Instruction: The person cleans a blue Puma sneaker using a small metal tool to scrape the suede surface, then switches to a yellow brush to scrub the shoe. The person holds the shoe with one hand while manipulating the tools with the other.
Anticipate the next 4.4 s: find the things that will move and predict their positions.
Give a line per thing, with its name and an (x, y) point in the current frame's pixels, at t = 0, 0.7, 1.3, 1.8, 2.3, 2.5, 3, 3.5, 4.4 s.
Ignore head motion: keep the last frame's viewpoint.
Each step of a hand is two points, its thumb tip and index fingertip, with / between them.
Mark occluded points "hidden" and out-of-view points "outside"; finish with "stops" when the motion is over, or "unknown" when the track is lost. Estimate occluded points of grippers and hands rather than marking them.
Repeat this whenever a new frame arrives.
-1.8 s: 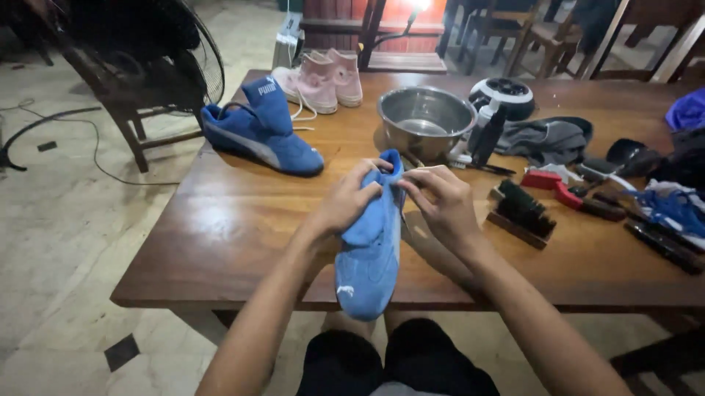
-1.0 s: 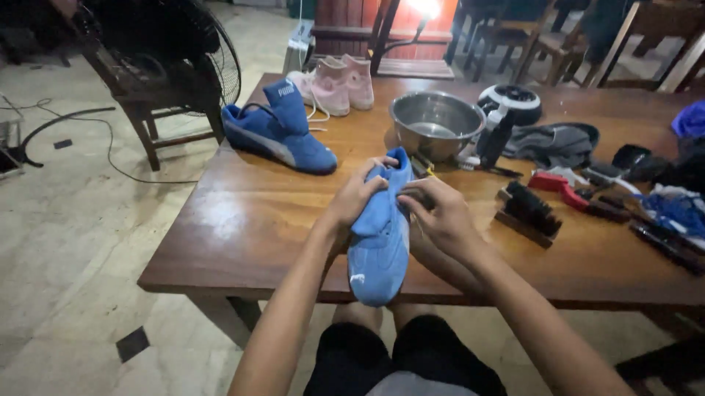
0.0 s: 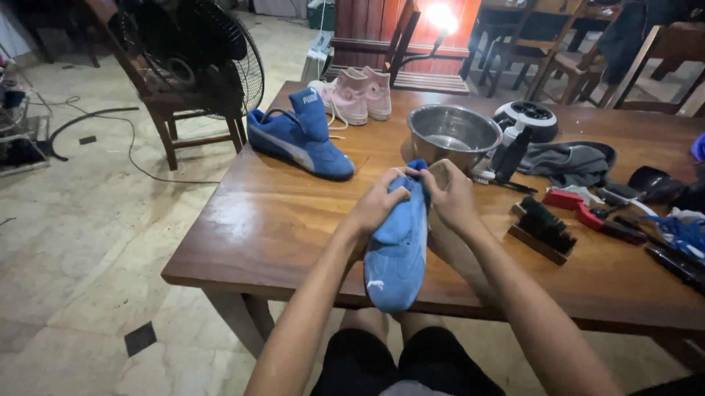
right hand: (420, 170)/(426, 172) (431, 176)/(436, 177) (431, 168)/(436, 168) (421, 176)/(425, 174) (432, 163)/(438, 162) (433, 172)/(444, 167) (412, 177)/(420, 176) (434, 166)/(441, 168) (429, 172)/(438, 172)

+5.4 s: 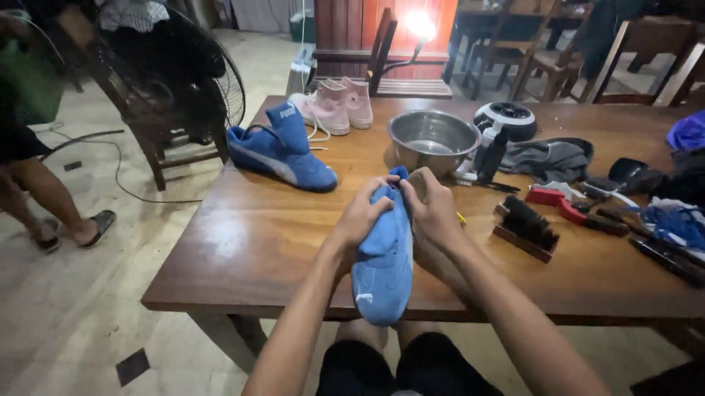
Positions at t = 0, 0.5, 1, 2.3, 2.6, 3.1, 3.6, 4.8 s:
small thin metal tool: (412, 175) (418, 170) (424, 166) (418, 165) (414, 170) (424, 165) (411, 170) (423, 164)
right hand: (399, 182)/(406, 181) (398, 174)/(404, 176) (410, 170)/(418, 172) (405, 170)/(413, 171) (400, 172)/(407, 170) (409, 170)/(416, 170) (393, 177)/(400, 176) (409, 169)/(415, 170)

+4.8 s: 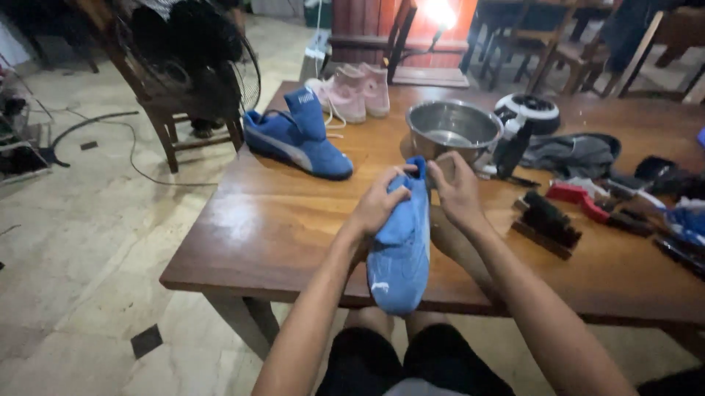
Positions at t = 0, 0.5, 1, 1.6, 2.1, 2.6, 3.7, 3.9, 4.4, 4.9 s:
right hand: (429, 161)/(434, 162) (418, 161)/(425, 161) (431, 157)/(435, 159) (430, 160)/(435, 160) (417, 164)/(421, 167) (423, 159)/(429, 161) (428, 158)/(433, 159) (420, 163)/(426, 162) (425, 156)/(430, 156) (421, 177)/(425, 175)

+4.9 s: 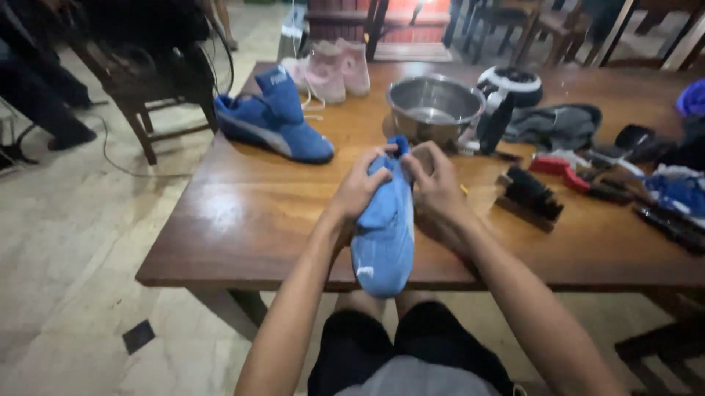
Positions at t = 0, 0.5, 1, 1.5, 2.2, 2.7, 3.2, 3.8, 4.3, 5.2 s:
small thin metal tool: (418, 147) (431, 137) (416, 145) (435, 137) (433, 138) (394, 150) (397, 155) (400, 156) (397, 157) (389, 156)
right hand: (403, 158)/(407, 156) (416, 143)/(423, 143) (398, 154)/(403, 151) (418, 144)/(423, 144) (417, 150)/(420, 144) (410, 168)/(404, 154) (417, 161)/(408, 151) (419, 160)/(414, 152) (411, 170)/(400, 162) (408, 168)/(400, 163)

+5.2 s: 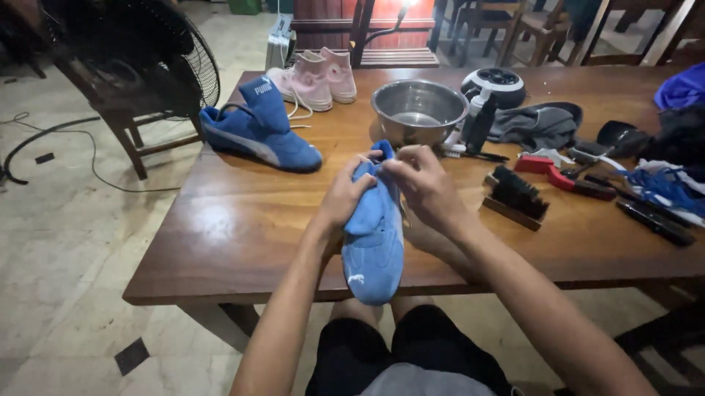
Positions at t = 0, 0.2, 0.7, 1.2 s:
right hand: (392, 172)/(384, 169) (404, 163)/(401, 159) (394, 170)/(385, 167) (400, 161)/(397, 156)

